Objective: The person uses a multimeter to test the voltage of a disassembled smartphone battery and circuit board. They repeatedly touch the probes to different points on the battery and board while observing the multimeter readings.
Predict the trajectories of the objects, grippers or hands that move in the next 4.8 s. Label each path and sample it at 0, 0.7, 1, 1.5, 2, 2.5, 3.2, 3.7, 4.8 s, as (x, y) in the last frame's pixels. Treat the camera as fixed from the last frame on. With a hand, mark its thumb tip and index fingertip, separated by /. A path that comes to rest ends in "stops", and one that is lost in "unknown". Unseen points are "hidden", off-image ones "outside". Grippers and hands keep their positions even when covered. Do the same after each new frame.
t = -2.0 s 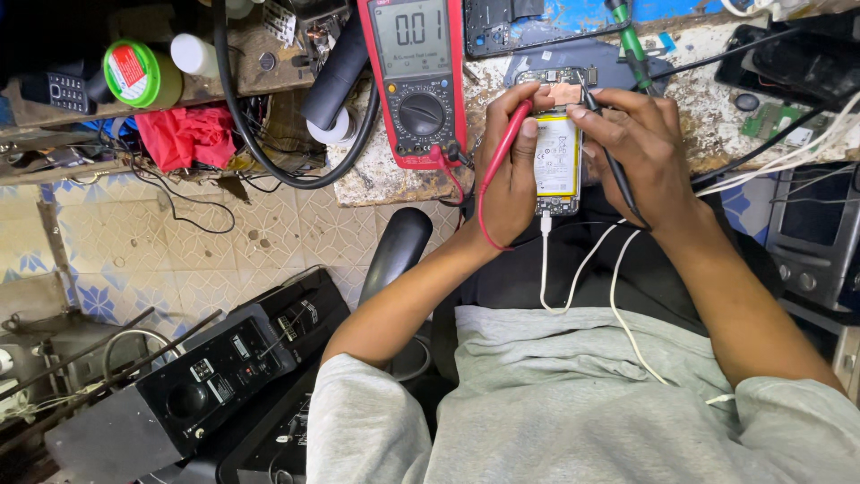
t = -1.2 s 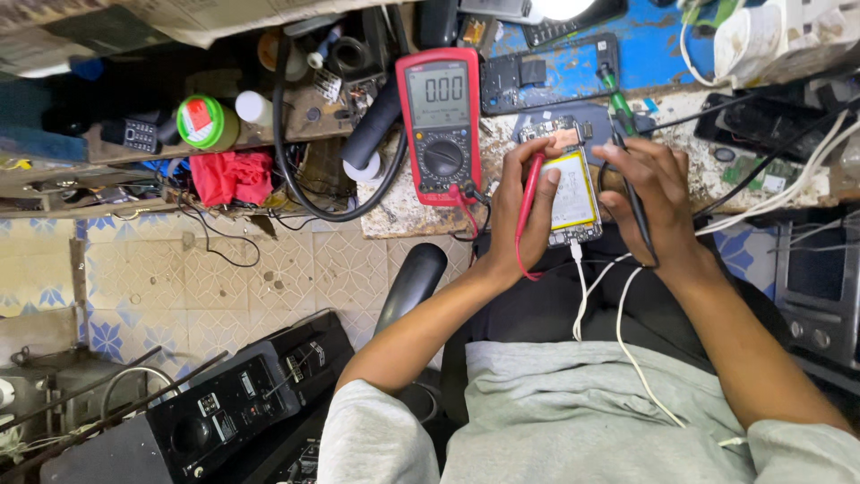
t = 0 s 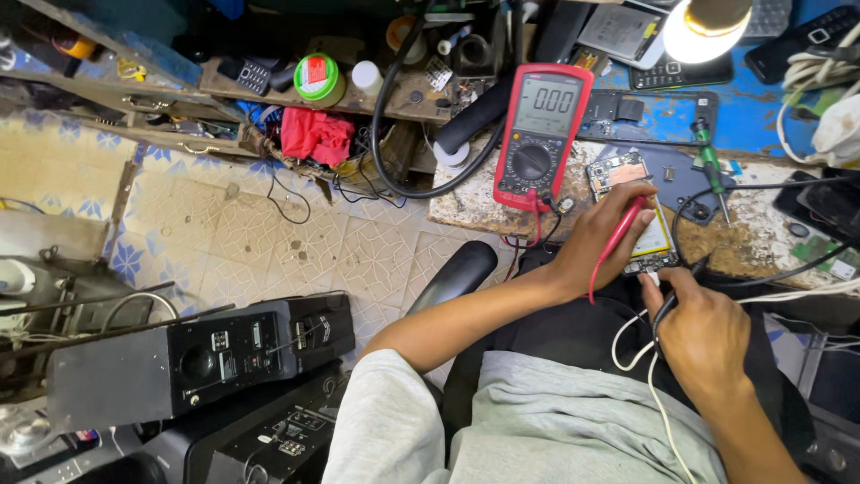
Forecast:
red multimeter probe: (621, 229) (598, 218) (587, 214) (611, 222) (606, 240) (602, 228) (603, 230) (603, 234) (603, 237)
black multimeter probe: (676, 294) (675, 304) (725, 275) (707, 209) (699, 217) (700, 217) (691, 225) stops
white charging cable: (629, 366) (622, 362) (623, 343) stops
left hand: (649, 215)/(654, 192) (631, 200)/(638, 180) (618, 192)/(617, 178) (634, 202)/(632, 183) (632, 213)/(630, 200) (620, 205)/(622, 193) (626, 208)/(617, 196) stops
right hand: (646, 282)/(663, 279) (631, 300)/(656, 294) (703, 275)/(716, 225) (672, 190)/(685, 170) (661, 196)/(667, 188) (668, 195)/(675, 185) (652, 199)/(658, 195) stops

